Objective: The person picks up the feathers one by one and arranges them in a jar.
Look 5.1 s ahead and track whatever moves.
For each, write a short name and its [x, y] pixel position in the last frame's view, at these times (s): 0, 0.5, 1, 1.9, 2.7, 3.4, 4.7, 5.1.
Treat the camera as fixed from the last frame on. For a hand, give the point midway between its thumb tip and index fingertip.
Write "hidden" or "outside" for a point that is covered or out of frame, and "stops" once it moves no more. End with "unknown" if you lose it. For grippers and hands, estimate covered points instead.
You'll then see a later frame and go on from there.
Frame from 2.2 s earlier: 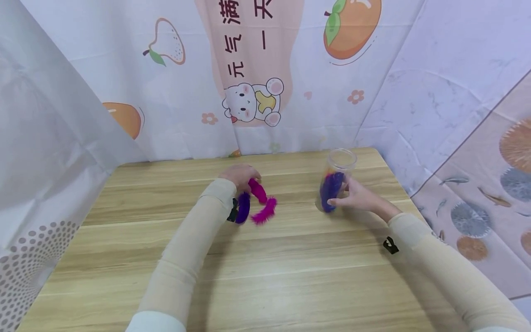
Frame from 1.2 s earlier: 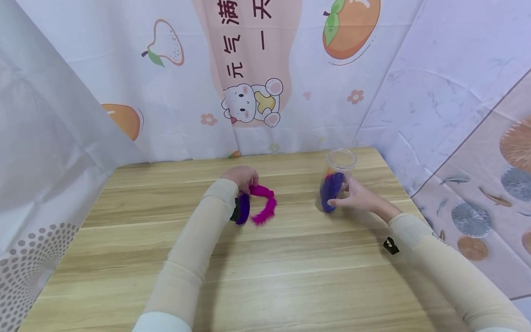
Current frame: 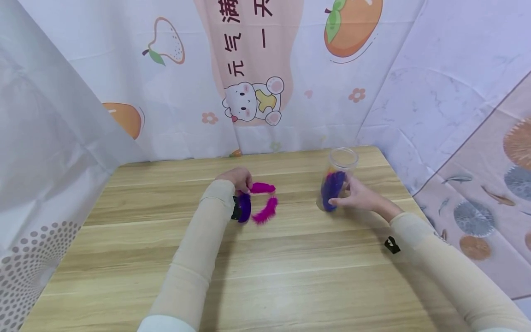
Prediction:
smooth magenta feather: [262, 187] [262, 186] [263, 184] [262, 180] [260, 177] [263, 176] [275, 169] [278, 166]
left hand: [246, 192] [248, 191] [249, 187] [253, 184] [256, 181] [260, 178] [274, 172] [277, 169]

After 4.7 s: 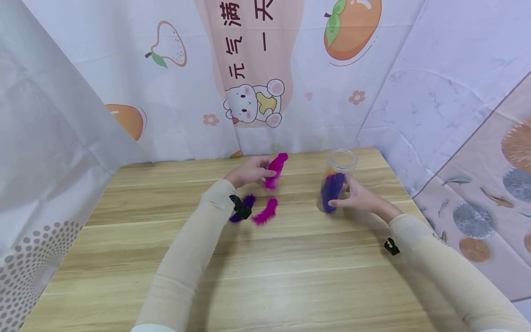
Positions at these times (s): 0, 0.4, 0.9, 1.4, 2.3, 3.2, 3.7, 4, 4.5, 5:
smooth magenta feather: [275, 170] [278, 167] [282, 166] [293, 174] [308, 172] [327, 163] [331, 158] [334, 156] [334, 153] [336, 150]
left hand: [274, 173] [277, 170] [283, 169] [295, 177] [310, 175] [330, 166] [335, 161] [338, 160] [337, 156] [338, 150]

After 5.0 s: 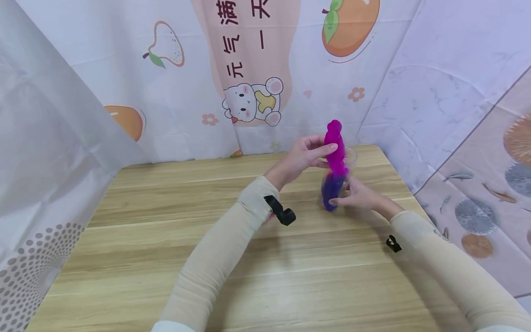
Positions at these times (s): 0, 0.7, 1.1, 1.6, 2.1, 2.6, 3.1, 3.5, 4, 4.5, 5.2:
smooth magenta feather: [335, 148] [341, 141] [344, 140] [344, 139] [350, 143] [349, 146] [347, 151] [347, 149] [328, 188] stops
left hand: [337, 147] [344, 139] [345, 138] [347, 137] [353, 142] [353, 146] [352, 148] [352, 144] [352, 144] [348, 141] [317, 163]

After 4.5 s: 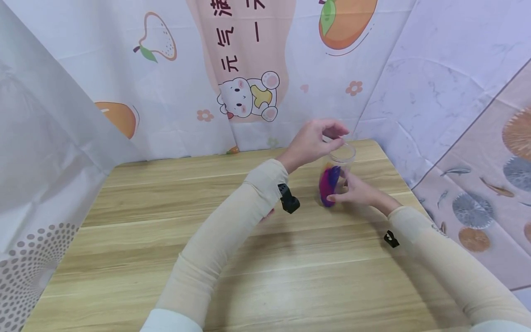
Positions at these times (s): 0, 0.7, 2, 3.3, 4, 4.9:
left hand: [346, 137] [314, 160] [270, 202] [269, 206] stops

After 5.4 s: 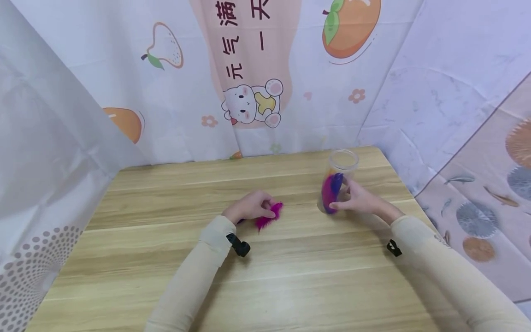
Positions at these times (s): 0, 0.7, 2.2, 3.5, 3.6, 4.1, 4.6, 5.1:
fluffy magenta feather: [269, 215] [278, 206] [293, 202] [320, 192] [322, 191] [333, 174] [343, 163] [348, 146]
left hand: [273, 216] [281, 206] [296, 201] [322, 192] [324, 190] [335, 173] [344, 163] [351, 146]

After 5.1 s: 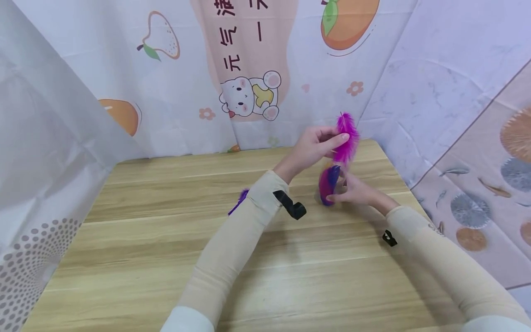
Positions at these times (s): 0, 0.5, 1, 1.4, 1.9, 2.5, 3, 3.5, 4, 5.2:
fluffy magenta feather: [346, 139] [344, 135] [344, 133] [341, 137] [340, 144] [337, 145] [332, 159] stops
left hand: [348, 139] [347, 135] [345, 131] [343, 134] [341, 142] [341, 143] [337, 142] [320, 139] [277, 161] [240, 206]

